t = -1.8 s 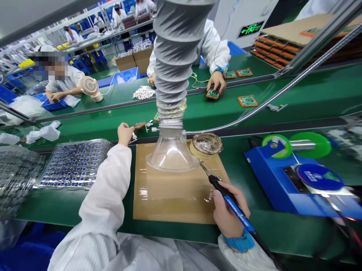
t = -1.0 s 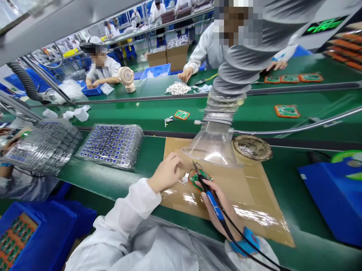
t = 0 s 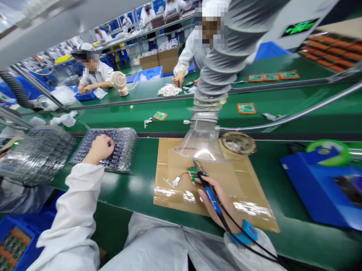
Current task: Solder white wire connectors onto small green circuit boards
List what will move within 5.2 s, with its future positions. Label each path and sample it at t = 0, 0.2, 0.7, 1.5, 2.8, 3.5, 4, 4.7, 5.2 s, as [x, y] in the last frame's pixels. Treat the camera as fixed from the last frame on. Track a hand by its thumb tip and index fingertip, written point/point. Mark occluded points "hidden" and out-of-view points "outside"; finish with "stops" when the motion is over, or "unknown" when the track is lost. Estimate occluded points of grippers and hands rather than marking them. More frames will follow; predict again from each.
blue and black soldering iron: [210, 193] [212, 191] [220, 195] [217, 190] [231, 205] [231, 204] [231, 205] [279, 210] [278, 199]
green circuit board in orange frame: [196, 175] [201, 174] [204, 173] [213, 163] [205, 163] [205, 163] [205, 162] [205, 164] [185, 161]
small blue display component: hidden [113, 141] [189, 187] hidden hidden hidden hidden hidden hidden
left hand: [110, 146]/[111, 147] [111, 145]/[111, 145] [195, 183]/[189, 184] [195, 182]/[191, 185] [185, 174]/[185, 178] [184, 174]/[184, 178] [184, 174]/[185, 178] [184, 175]/[184, 179] [171, 163]/[167, 164]
right hand: [198, 190]/[199, 177] [201, 189]/[203, 175] [205, 189]/[208, 178] [198, 181]/[203, 176] [212, 192]/[212, 189] [211, 192]/[212, 189] [212, 192]/[213, 191] [262, 195]/[261, 194] [255, 183]/[262, 176]

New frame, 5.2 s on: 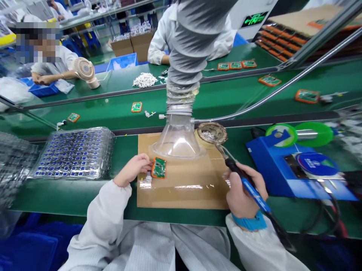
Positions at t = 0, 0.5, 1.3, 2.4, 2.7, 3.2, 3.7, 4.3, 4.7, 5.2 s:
blue and black soldering iron: [247, 185] [229, 198] [224, 195] [192, 191] [192, 190] [202, 187] [202, 186] [214, 192] [216, 195] [212, 196]
green circuit board in orange frame: [159, 168] [148, 142] [133, 110] stops
green circuit board in orange frame: [137, 107] [130, 106] [163, 175] [174, 178] [177, 175] [182, 169] [182, 166] [184, 169] stops
small blue display component: hidden hidden hidden hidden [144, 166] [179, 176] hidden hidden hidden hidden
left hand: [151, 164]/[147, 164] [144, 109]/[142, 109] [157, 167]/[155, 165] [77, 158]/[78, 159] [140, 167]/[137, 170] [179, 179]/[179, 181] [180, 178]/[180, 182] [170, 171]/[171, 176] stops
right hand: [229, 173]/[233, 165] [215, 187]/[216, 181] [208, 184]/[212, 178] [183, 186]/[181, 172] [184, 183]/[182, 171] [184, 179]/[190, 170] [184, 176]/[189, 170] [195, 178]/[198, 171] [201, 187]/[200, 185] [197, 186]/[197, 185]

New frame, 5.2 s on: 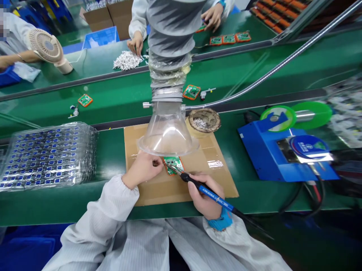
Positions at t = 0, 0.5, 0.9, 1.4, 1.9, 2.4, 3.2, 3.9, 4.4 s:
blue and black soldering iron: [205, 190] [207, 191] [206, 192] [206, 193] [225, 187] [233, 174] [232, 181] [190, 183] [183, 182]
green circuit board in orange frame: [174, 165] [175, 164] [175, 164] [175, 164] [175, 165] [142, 169] [60, 108] stops
green circuit board in orange frame: [192, 92] [192, 92] [192, 92] [192, 92] [192, 92] [192, 92] [176, 132] [159, 172] [166, 174]
left hand: [160, 165]/[161, 171] [159, 165]/[161, 170] [159, 166]/[160, 170] [160, 165]/[160, 170] [160, 166]/[160, 170] [137, 151]/[132, 153] [140, 113]/[143, 109] [140, 175]/[153, 172] [52, 168]/[56, 164]
right hand: [189, 181]/[189, 180] [190, 182]/[190, 180] [188, 182]/[189, 180] [190, 183]/[190, 181] [207, 177]/[205, 176] [214, 160]/[222, 150] [217, 169]/[220, 163] [178, 174]/[178, 162] [172, 176]/[171, 164]

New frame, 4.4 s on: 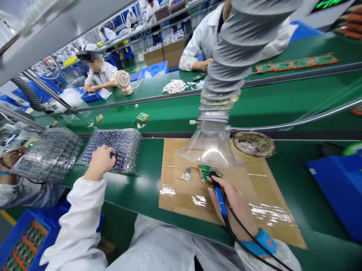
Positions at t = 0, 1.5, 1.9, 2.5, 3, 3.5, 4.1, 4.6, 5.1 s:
blue and black soldering iron: [220, 197] [241, 197] [248, 204] [259, 216] [254, 214] [253, 215] [254, 217] [268, 217] [306, 198]
green circuit board in orange frame: [207, 175] [213, 173] [214, 178] [214, 180] [213, 181] [213, 182] [213, 182] [211, 182] [210, 184]
left hand: [112, 154]/[113, 153] [210, 183]/[210, 185] [202, 174]/[202, 180] [200, 173]/[198, 176] [201, 172]/[200, 175] [202, 172]/[200, 175] [203, 171]/[200, 174] [200, 172]/[199, 176] [197, 174]/[198, 177]
right hand: [208, 188]/[208, 176] [217, 183]/[224, 176] [226, 188]/[233, 182] [236, 199]/[235, 196] [232, 197]/[232, 195] [231, 198]/[231, 196] [231, 200]/[232, 196] [242, 198]/[242, 196] [284, 179]/[292, 173]

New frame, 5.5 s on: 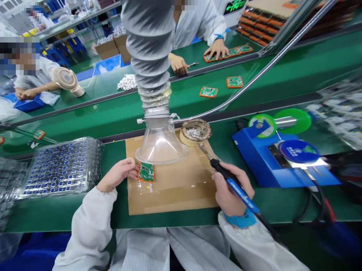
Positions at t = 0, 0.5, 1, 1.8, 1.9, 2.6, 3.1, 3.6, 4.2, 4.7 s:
blue and black soldering iron: [236, 187] [224, 188] [224, 186] [177, 191] [176, 191] [184, 189] [189, 188] [187, 186] [206, 188] [206, 192]
green circuit board in orange frame: [147, 172] [120, 111] [71, 126] stops
green circuit board in orange frame: hidden hidden hidden [145, 180] [146, 179] [158, 181] [159, 178] [157, 172] [168, 172] [169, 171]
small blue display component: hidden hidden hidden hidden hidden [98, 176] [166, 176] hidden hidden hidden
left hand: [137, 165]/[133, 169] [125, 120]/[123, 115] [151, 121]/[151, 121] [124, 182]/[135, 176] [98, 182]/[107, 176] [92, 182]/[92, 183] [168, 177]/[164, 178] [167, 179]/[166, 181] [161, 173]/[161, 179] [159, 173]/[161, 178]
right hand: [214, 172]/[218, 166] [207, 176]/[208, 170] [206, 176]/[209, 170] [169, 186]/[167, 173] [168, 187]/[164, 175] [173, 181]/[173, 169] [174, 180]/[176, 169] [169, 177]/[172, 168] [186, 178]/[187, 171] [187, 184]/[186, 181]

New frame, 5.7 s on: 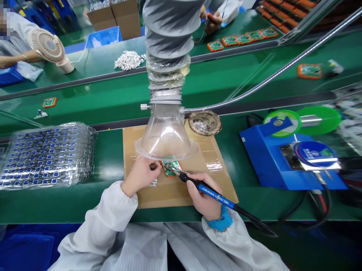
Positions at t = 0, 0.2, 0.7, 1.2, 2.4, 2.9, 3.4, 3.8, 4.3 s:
blue and black soldering iron: [206, 190] [205, 191] [205, 192] [209, 193] [236, 177] [231, 177] [230, 176] [229, 175] [223, 189]
green circuit board in orange frame: [171, 167] [171, 167] [171, 167] [170, 167] [118, 121] [91, 104] stops
small blue display component: hidden hidden hidden hidden hidden hidden [51, 180] [48, 173] [166, 170]
left hand: [160, 167]/[160, 173] [159, 167]/[159, 173] [158, 167]/[158, 172] [158, 167]/[158, 172] [113, 117]/[111, 119] [112, 170]/[116, 171] [47, 181]/[52, 177] [44, 180]/[47, 181] [167, 170]/[162, 168]
right hand: [187, 181]/[187, 178] [186, 182]/[187, 180] [186, 182]/[186, 180] [189, 183]/[189, 181] [219, 164]/[221, 156] [209, 164]/[216, 158] [210, 164]/[217, 160] [214, 164]/[217, 157] [208, 176]/[210, 172]

